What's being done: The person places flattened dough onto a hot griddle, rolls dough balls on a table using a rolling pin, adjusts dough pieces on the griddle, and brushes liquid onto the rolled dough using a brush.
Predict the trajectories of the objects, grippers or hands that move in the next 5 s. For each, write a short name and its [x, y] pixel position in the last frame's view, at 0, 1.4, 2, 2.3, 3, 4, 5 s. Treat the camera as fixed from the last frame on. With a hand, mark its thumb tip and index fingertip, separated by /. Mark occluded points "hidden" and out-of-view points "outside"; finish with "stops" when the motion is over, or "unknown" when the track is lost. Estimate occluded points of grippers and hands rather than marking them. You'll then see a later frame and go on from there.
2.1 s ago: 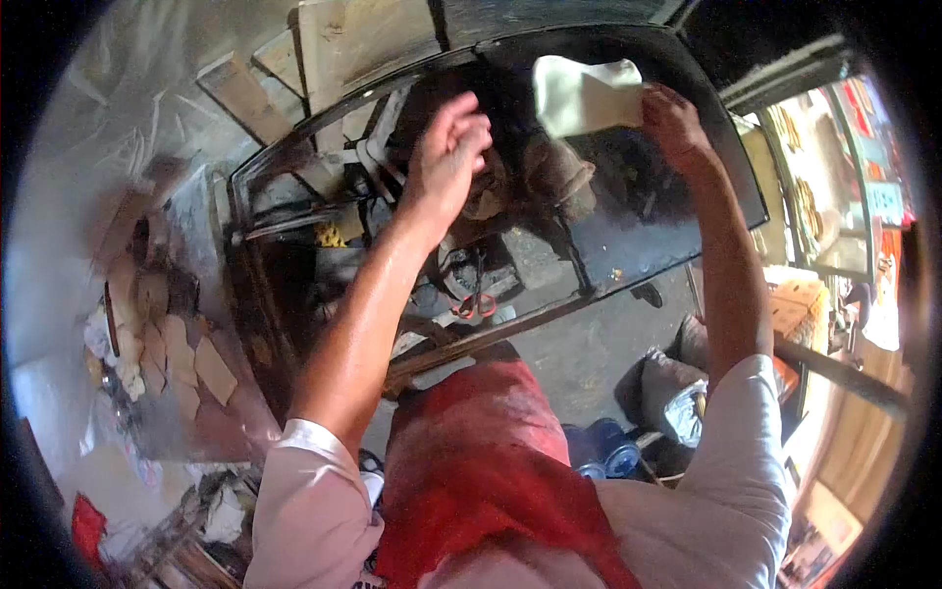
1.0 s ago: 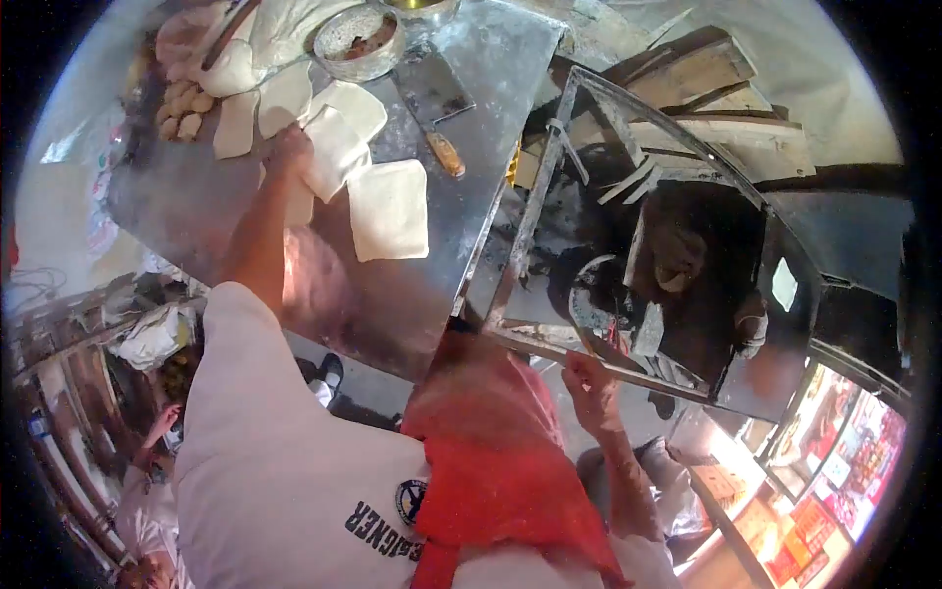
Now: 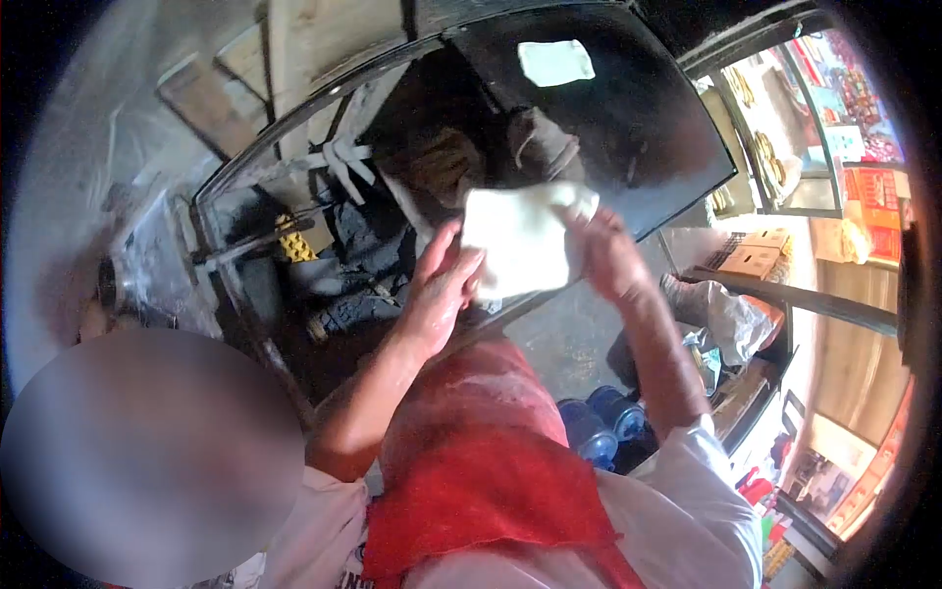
flat square dough sheet: [525, 239] [579, 112] [579, 112] [579, 112] [589, 100] stops
flat square dough sheet: hidden [176, 443] [324, 388] [568, 274] [624, 151] [613, 151] [613, 151]
flat square dough sheet: [209, 417] [209, 417] [209, 417] [209, 417] hidden [214, 408] [237, 418]
left hand: [479, 251]/[470, 220] [189, 457]/[187, 453] [285, 379]/[284, 352] [516, 257]/[518, 230] [583, 129]/[596, 111] [206, 407]/[204, 404] [224, 418]/[223, 394]
right hand: [570, 210]/[551, 207] [346, 417]/[338, 406] [356, 352]/[354, 343] [610, 247]/[590, 239] [595, 193]/[603, 156] [489, 332]/[492, 303] [351, 422]/[338, 392]

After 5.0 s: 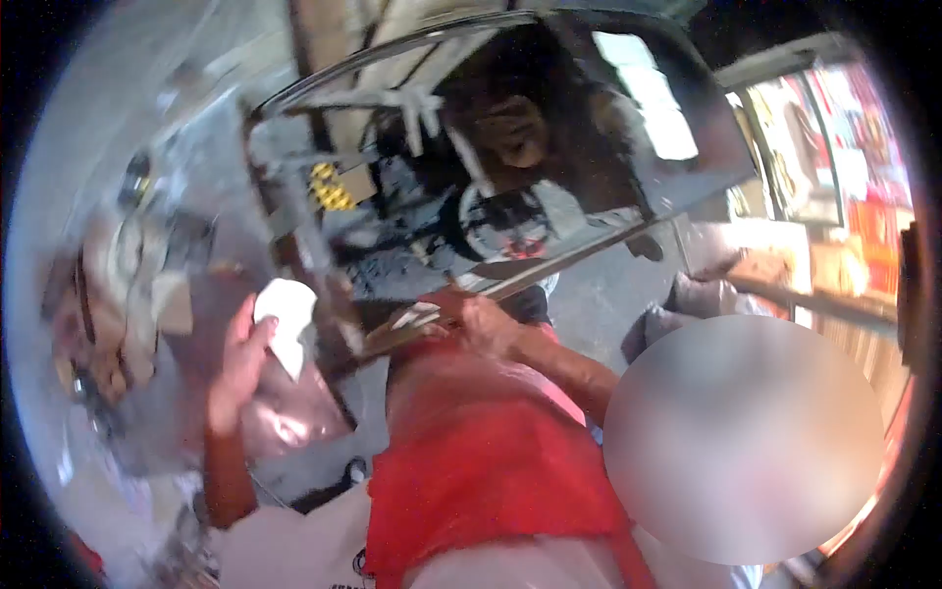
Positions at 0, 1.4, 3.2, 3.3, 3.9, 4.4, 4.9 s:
flat square dough sheet: [286, 321] [670, 62] stops
flat square dough sheet: [174, 302] hidden [414, 254] [498, 239] [692, 106] [685, 108] [690, 97]
left hand: [270, 317]/[268, 296] [591, 142]/[580, 132] [345, 232]/[371, 218] [434, 207]/[454, 208] [666, 116]/[657, 106] [662, 123]/[654, 95] [654, 112]/[649, 89]
right hand: [431, 332]/[420, 298] [588, 174]/[583, 130] [461, 223]/[443, 231] [544, 215]/[525, 221] [709, 117]/[714, 112] [671, 88]/[676, 75] [679, 108]/[683, 90]

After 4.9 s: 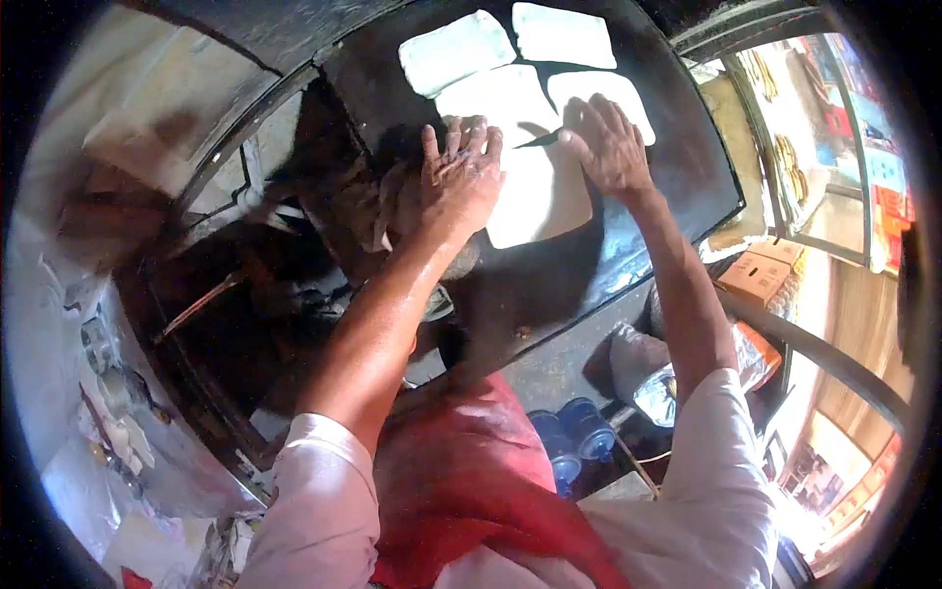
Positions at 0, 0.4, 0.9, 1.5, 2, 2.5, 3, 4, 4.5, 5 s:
flat square dough sheet: hidden hidden [138, 466] [149, 438] [130, 434] [393, 483] [645, 218] [614, 176] stops
left hand: [506, 175]/[498, 128] [343, 404]/[331, 379] [165, 464]/[168, 460] [154, 447]/[158, 445] [129, 458]/[126, 444] [359, 460]/[374, 413] [534, 283]/[536, 223] [173, 428]/[175, 413] [151, 438]/[154, 437] [119, 444]/[118, 431]
right hand: [566, 146]/[584, 101] [473, 256]/[494, 192] [313, 470]/[300, 447] [286, 485]/[281, 474] [190, 466]/[189, 434] [471, 430]/[468, 409] [608, 244]/[632, 199] [342, 467]/[333, 437] [279, 490]/[275, 476] [224, 479]/[222, 456]

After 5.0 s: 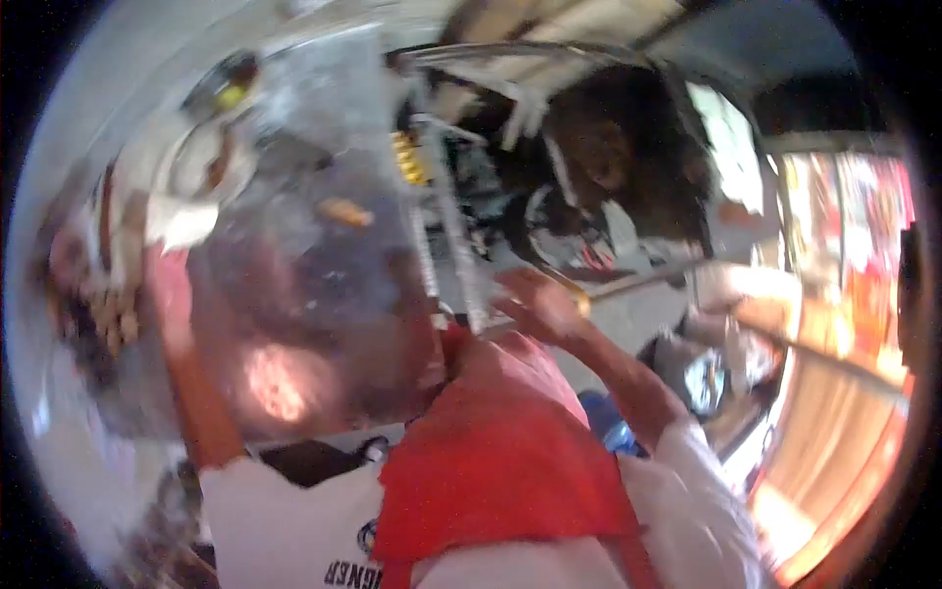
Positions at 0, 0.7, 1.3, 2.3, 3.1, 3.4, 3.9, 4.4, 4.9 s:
flat square dough sheet: [181, 221] [739, 258] [746, 214] [730, 215] [744, 215] [739, 222] [739, 222] hidden hidden
left hand: [162, 245]/[168, 227] [728, 242]/[723, 228] [742, 231]/[744, 206] [723, 176]/[723, 148] [719, 285]/[713, 260] [583, 348]/[593, 299] [398, 513]/[398, 496] [261, 477]/[267, 462] [139, 400]/[142, 391]
right hand: [500, 307]/[500, 277] [746, 258]/[740, 252] [749, 206]/[753, 195] [750, 203]/[754, 187] [739, 222]/[749, 200] [640, 377]/[655, 319] [465, 426]/[439, 414] [280, 373]/[257, 345] [111, 292]/[106, 265]

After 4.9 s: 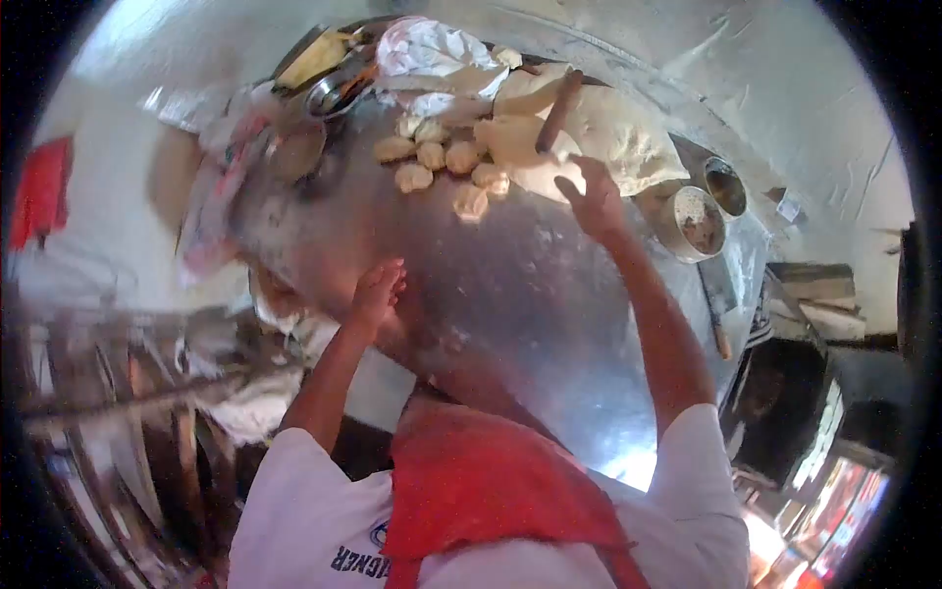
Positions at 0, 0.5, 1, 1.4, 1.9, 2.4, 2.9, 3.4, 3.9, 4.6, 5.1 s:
wooden rolling pin: [559, 109] [540, 120] [485, 314] [535, 315] [584, 339] [591, 352] [601, 369] [488, 346] [505, 302] [496, 357] [609, 413]
small dough piece: [414, 178] [414, 178] [464, 245] [529, 250] [467, 269] [486, 335] [485, 332] [476, 330] [477, 323] [489, 316] [507, 259]
small dough piece: hidden hidden hidden [588, 229] [595, 208] stops
small dough ball: [469, 203] [469, 203] [522, 261] [624, 254] stops
cluster of small dough balls: [439, 152] [444, 151] [513, 242] [606, 264] [639, 232] stops
left hand: [395, 266]/[400, 262] [412, 141]/[413, 115] [483, 234]/[497, 206] [577, 226]/[595, 199] [486, 287]/[482, 244] [502, 350]/[495, 321] [527, 311]/[517, 268] [469, 286]/[465, 261] [499, 264]/[493, 225] [476, 353]/[480, 313] [510, 243]/[515, 232]
right hand: [559, 180]/[575, 156] [530, 162]/[552, 136] [515, 353]/[523, 323] [559, 349]/[574, 328] [600, 366]/[614, 354] [599, 386]/[616, 371] [607, 407]/[624, 392] [520, 369]/[533, 342] [524, 313]/[554, 286] [506, 379]/[521, 354] [596, 444]/[619, 424]

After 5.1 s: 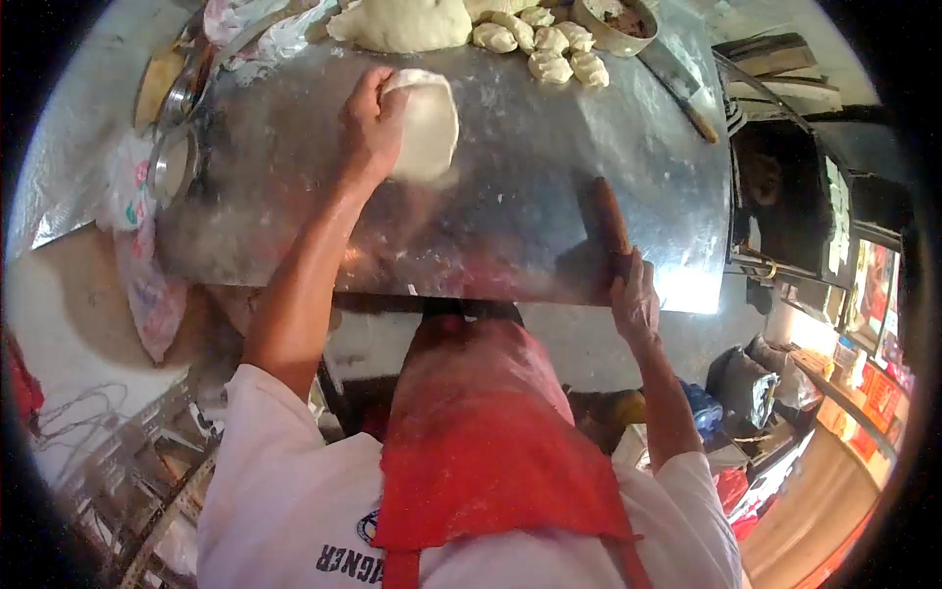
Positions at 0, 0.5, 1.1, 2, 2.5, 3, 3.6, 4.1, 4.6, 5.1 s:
wooden rolling pin: [618, 239] [421, 128] [583, 146] [584, 197] [588, 205] [458, 170] [470, 213] [484, 223] [522, 184] [498, 116]
small dough piece: [422, 125] [408, 167] [328, 172] stops
small dough piece: [495, 37] [495, 37] [495, 37] [459, 212] [461, 186] [443, 188] [453, 174] [452, 190] [427, 140] [372, 154]
left hand: [407, 100]/[409, 87] [385, 241]/[396, 226] [474, 64]/[488, 46] [491, 231]/[466, 183] [474, 174]/[447, 135] [435, 142]/[421, 104] [445, 217]/[426, 166] [456, 150]/[457, 138] [411, 178]/[426, 163] [394, 223]/[395, 193]
right hand: [621, 279]/[634, 248] [419, 140]/[421, 114] [578, 154]/[598, 132] [606, 224]/[609, 192] [610, 239]/[619, 211] [472, 175]/[497, 132] [481, 236]/[504, 192] [528, 246]/[526, 220] [536, 223]/[539, 185] [508, 142]/[515, 117]

